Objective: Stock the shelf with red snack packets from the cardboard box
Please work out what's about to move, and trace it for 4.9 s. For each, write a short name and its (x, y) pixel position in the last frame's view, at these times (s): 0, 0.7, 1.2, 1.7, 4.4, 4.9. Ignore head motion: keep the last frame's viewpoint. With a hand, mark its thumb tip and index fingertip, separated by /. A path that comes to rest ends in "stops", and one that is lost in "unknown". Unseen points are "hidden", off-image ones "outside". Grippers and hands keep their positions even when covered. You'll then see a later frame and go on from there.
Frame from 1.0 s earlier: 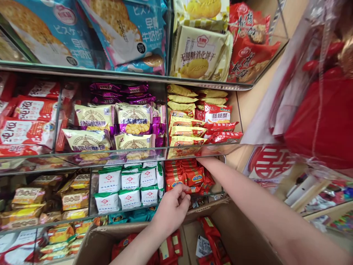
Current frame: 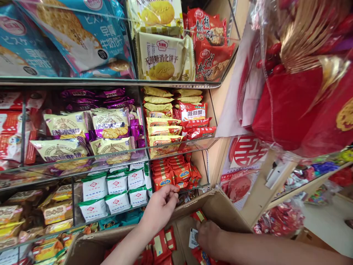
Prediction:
red snack packet: hidden (189, 221) (177, 203) (185, 200) hidden hidden
left hand: (179, 193)/(180, 193) (171, 189)/(182, 194) (170, 185)/(176, 191) (181, 189)/(183, 193) (179, 199)/(185, 202) (181, 199)/(187, 201)
right hand: (209, 244)/(199, 237) (195, 203)/(198, 208) (184, 179)/(187, 193) unknown

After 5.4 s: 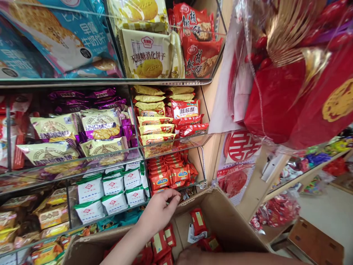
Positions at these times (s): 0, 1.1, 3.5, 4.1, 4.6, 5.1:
left hand: (179, 194)/(182, 199) (170, 183)/(171, 196) (170, 187)/(176, 199) (172, 187)/(176, 200) (174, 187)/(178, 198) (153, 179)/(170, 188)
right hand: outside (176, 189)/(179, 195) (185, 156)/(182, 159) (199, 259)/(192, 254) (188, 260)/(187, 263) (185, 184)/(187, 191)

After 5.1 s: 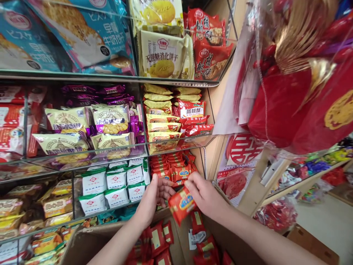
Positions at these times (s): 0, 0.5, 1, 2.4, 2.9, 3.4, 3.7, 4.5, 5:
red snack packet: (183, 204) (178, 190) (190, 169) hidden hidden hidden hidden hidden hidden
red snack packet: hidden hidden hidden hidden hidden hidden (178, 201) (176, 181) (173, 185)
left hand: (157, 175)/(172, 185) (170, 180)/(172, 178) (168, 181)/(172, 181) (175, 187)/(177, 194) (176, 187)/(177, 194) (178, 185)/(177, 192) (161, 177)/(171, 192) (165, 175)/(169, 181) (171, 180)/(163, 167)
right hand: (187, 182)/(189, 189) (188, 172)/(186, 179) (191, 172)/(190, 163) (185, 168)/(185, 170) unknown

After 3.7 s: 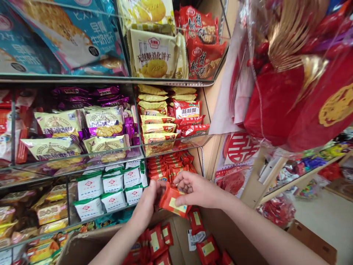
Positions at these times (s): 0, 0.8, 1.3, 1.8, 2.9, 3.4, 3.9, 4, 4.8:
red snack packet: (176, 202) (174, 181) (171, 186) (174, 185) hidden hidden hidden hidden hidden
left hand: (158, 178)/(169, 193) (162, 175)/(166, 182) (168, 181)/(161, 168) (170, 184)/(167, 176) (171, 186)/(171, 183) (171, 187)/(172, 183) (171, 185)/(171, 185) (170, 185)/(171, 184) (171, 189)/(171, 188)
right hand: (175, 206)/(173, 186) (181, 183)/(183, 184) (187, 182)/(181, 177) (182, 180)/(184, 181) (157, 146)/(157, 140) (155, 147)/(157, 141) (156, 148)/(156, 143) (158, 154)/(157, 151) (154, 253)/(155, 243)

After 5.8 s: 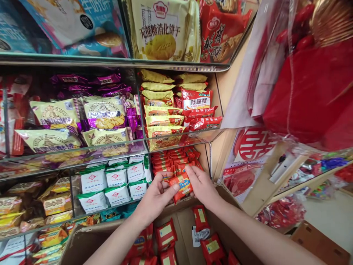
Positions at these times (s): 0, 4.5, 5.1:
left hand: (181, 185)/(175, 177) (174, 183)/(176, 187) (164, 176)/(167, 182)
right hand: (186, 167)/(185, 177) outside (180, 171)/(177, 180)

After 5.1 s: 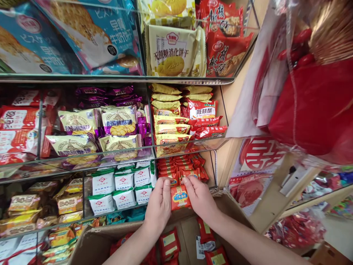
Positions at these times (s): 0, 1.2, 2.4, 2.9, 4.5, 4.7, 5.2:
red snack packet: hidden hidden hidden hidden outside (182, 219) (182, 198)
left hand: (170, 181)/(173, 187) (177, 187)/(179, 189) (180, 189)/(182, 191) (180, 189)/(182, 191) (181, 188)/(182, 191) (164, 182)/(178, 191) (174, 179)/(173, 193)
right hand: (185, 178)/(182, 186) (167, 149)/(165, 144) (163, 150)/(163, 147) (164, 149)/(162, 147) outside (186, 227)/(185, 209) (186, 177)/(192, 190)

